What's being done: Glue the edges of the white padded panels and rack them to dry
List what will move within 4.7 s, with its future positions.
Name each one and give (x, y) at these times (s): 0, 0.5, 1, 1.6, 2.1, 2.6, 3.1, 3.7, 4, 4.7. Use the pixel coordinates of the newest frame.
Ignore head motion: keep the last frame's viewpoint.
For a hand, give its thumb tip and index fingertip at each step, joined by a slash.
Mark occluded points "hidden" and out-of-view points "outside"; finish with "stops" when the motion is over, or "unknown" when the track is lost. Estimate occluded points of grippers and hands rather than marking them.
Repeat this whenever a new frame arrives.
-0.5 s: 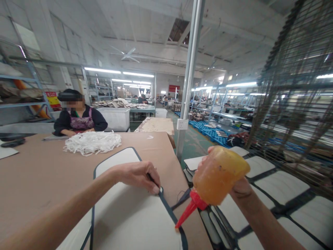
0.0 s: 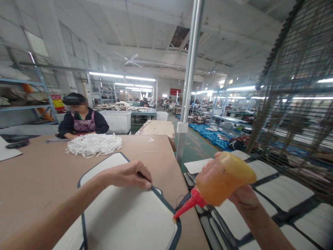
amber glue bottle with red nozzle: (222, 180) (220, 181) (213, 179) (210, 186) (212, 189) (209, 183) (201, 167) (189, 173) (184, 177) (184, 188)
white padded panel with dark trim: (127, 210) (112, 207) (104, 212) (106, 217) (111, 210) (119, 203) (129, 193) (114, 198) (107, 202) (109, 208)
left hand: (154, 188)/(146, 196) (143, 178)/(133, 186) (137, 178)/(126, 185) (135, 176)/(124, 184) (133, 173)/(123, 183) (129, 174)/(129, 182) (128, 178)/(133, 182) (126, 176)/(129, 182) (126, 172)/(128, 178) (127, 165)/(128, 169)
right hand: (236, 180)/(220, 157) (220, 185)/(220, 159) (212, 185)/(215, 161) (212, 192)/(207, 175) (217, 194)/(211, 175) (209, 190)/(215, 172) (202, 173)/(211, 160) (189, 179)/(196, 163) (185, 181)/(190, 166) (185, 196)/(189, 172)

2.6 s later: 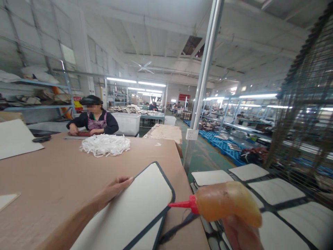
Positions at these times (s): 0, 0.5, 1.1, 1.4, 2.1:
amber glue bottle with red nozzle: (225, 202) (216, 182) (201, 187) (196, 192) (196, 204)
white padded panel with dark trim: (127, 217) (140, 206) (135, 211) (131, 213) (131, 213)
left hand: (137, 180)/(135, 188) (135, 185)/(140, 189) (134, 182)/(135, 188) (134, 177)/(135, 183) (135, 169)/(136, 174)
right hand: (225, 212)/(233, 191) (217, 190)/(227, 175) (202, 195)/(210, 177) (197, 197)/(202, 179) (197, 215)/(202, 186)

